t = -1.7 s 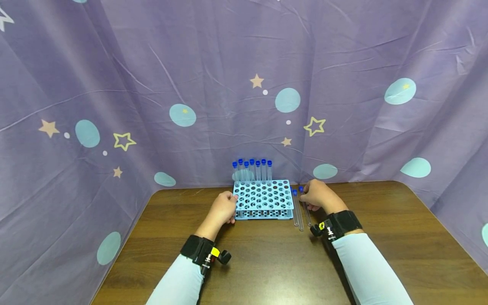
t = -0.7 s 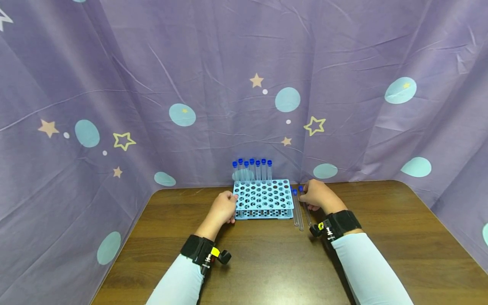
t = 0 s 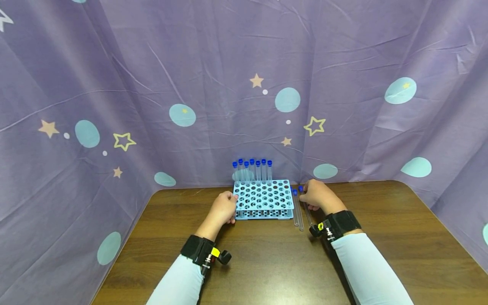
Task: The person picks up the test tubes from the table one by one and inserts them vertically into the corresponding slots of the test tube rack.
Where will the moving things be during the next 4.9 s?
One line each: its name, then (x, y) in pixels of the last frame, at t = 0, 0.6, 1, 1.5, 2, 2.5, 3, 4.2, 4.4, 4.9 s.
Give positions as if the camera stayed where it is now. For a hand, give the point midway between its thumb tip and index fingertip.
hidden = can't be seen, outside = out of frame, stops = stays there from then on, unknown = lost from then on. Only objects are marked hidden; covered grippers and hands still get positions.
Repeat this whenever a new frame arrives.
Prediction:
clear test tube with blue cap: (306, 207) (306, 203) (306, 200) (306, 196) (305, 193) (305, 189) (306, 185) (301, 172) (301, 169) (295, 168)
right hand: (297, 195) (297, 192) (298, 186) (299, 182) (299, 179) (298, 176) (301, 173) (299, 162) (299, 160) (295, 159)

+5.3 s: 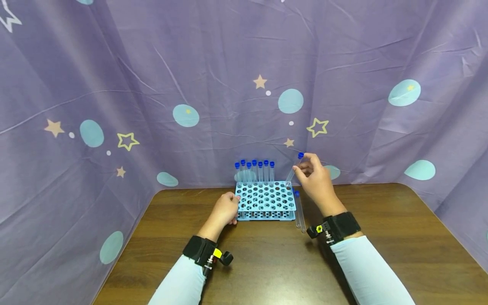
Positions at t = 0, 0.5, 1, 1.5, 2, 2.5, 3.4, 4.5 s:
clear test tube with blue cap: (294, 169) (287, 171) (281, 170) (277, 173) stops
right hand: (293, 162) (287, 162) (278, 160) (273, 165) (272, 168) (273, 169) (289, 177) (299, 198)

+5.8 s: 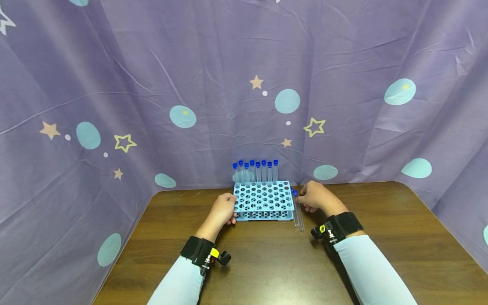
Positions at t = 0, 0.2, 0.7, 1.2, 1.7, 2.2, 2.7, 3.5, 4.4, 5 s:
clear test tube with blue cap: (299, 212) (299, 211) (303, 209) (306, 209) (306, 209) (306, 209) (307, 209) (305, 205) (303, 187) (301, 174)
right hand: (293, 199) (293, 199) (294, 198) (295, 198) (296, 198) (295, 198) (295, 198) (296, 191) (296, 172) (298, 160)

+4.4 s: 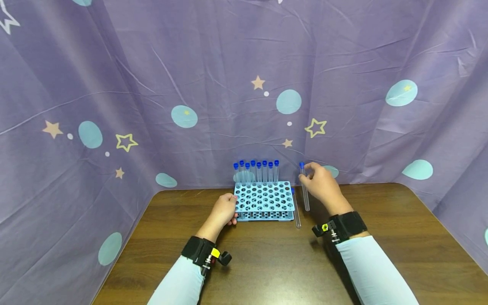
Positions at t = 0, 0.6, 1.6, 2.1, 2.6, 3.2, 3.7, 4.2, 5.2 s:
clear test tube with blue cap: (304, 187) (302, 174) (295, 171) (291, 169) (286, 171) (283, 174) stops
right hand: (297, 172) (299, 161) (293, 162) (289, 163) (283, 163) (278, 166) stops

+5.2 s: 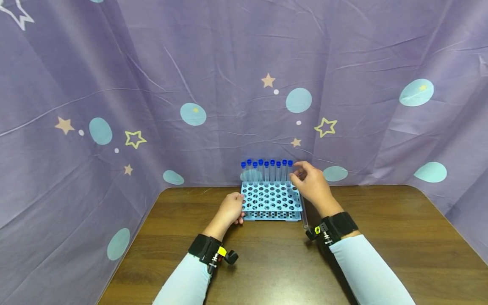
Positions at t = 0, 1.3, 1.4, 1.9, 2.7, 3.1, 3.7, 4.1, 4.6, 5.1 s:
clear test tube with blue cap: (303, 210) (303, 210) (303, 210) (307, 208) (309, 208) (310, 207) (308, 193) (306, 182) (306, 173) (306, 168)
right hand: (287, 170) (297, 198) (297, 198) (299, 197) (298, 199) (299, 198) (300, 183) (299, 170) (301, 162) (303, 159)

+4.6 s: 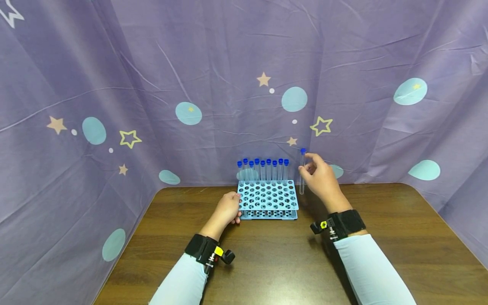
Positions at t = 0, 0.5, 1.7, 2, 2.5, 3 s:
clear test tube with blue cap: (302, 172) (302, 167) (295, 169) (293, 171) (291, 174) hidden
right hand: (297, 161) (299, 158) (292, 162) (291, 164) (287, 167) unknown

